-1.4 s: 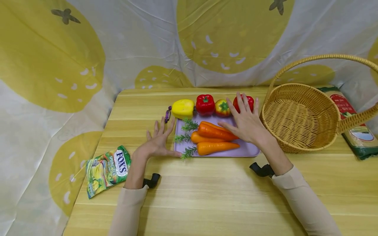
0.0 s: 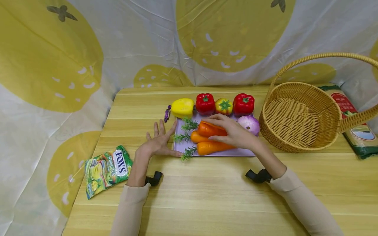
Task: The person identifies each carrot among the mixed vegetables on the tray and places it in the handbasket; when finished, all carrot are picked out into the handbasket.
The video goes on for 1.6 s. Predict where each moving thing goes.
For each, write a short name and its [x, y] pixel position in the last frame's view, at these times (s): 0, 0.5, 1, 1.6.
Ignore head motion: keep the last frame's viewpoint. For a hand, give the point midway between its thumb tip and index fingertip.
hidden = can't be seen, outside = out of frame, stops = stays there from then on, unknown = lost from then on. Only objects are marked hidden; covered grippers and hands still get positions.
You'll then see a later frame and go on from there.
dark orange carrot: [213, 130] [213, 131] [213, 130] [226, 122]
right hand: [202, 130] [202, 130] [202, 129] [217, 121]

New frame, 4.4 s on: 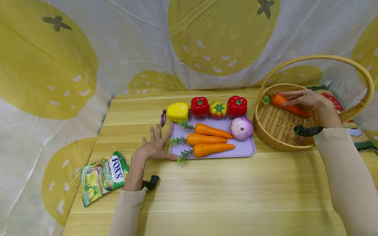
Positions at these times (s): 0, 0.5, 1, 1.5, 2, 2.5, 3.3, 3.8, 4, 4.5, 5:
right hand: [277, 98] [277, 98] [276, 98] [280, 95] [269, 102] [231, 113] [199, 127] stops

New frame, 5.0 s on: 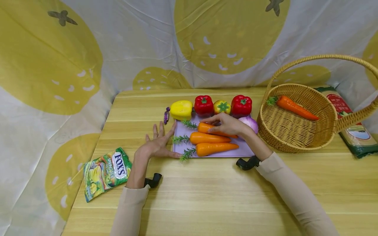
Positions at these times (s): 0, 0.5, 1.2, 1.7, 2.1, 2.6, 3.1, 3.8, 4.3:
orange carrot with green top: [211, 128] [212, 123] [251, 107] [287, 104] [300, 108] [299, 112] [293, 117] stops
right hand: [200, 127] [201, 120] [240, 103] [277, 98] [288, 100] [283, 105] [279, 109] [280, 109] [282, 108]

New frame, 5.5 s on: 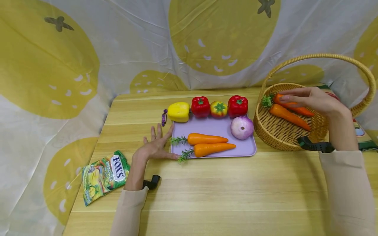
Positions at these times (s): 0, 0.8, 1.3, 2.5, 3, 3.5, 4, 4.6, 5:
orange carrot with green top: [207, 139] [207, 139] [207, 139] [203, 139] [204, 139] [206, 131] [221, 112] [275, 104] [289, 111]
right hand: [280, 98] [223, 118] [194, 131] [191, 137] [190, 137] [193, 128] [210, 108] [261, 98] [277, 103]

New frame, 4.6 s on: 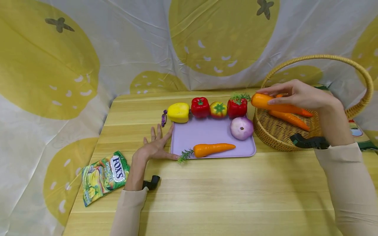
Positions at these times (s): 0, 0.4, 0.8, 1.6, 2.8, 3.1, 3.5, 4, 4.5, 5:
orange carrot with green top: [274, 104] [288, 112] [288, 118] [285, 124] [281, 127] stops
right hand: [261, 98] [276, 104] [274, 110] [269, 118] [269, 118] [269, 118] [271, 111] [261, 112] [214, 132] [196, 148]

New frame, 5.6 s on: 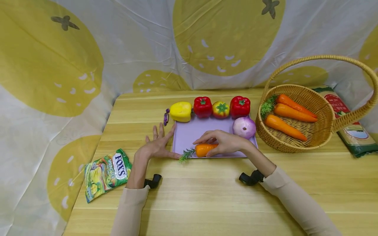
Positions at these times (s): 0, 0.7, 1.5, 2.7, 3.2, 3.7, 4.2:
orange carrot with green top: [209, 149] [209, 150] [249, 122] [296, 116] [289, 124] stops
right hand: [196, 150] [197, 151] [235, 121] [281, 109] [276, 114] stops

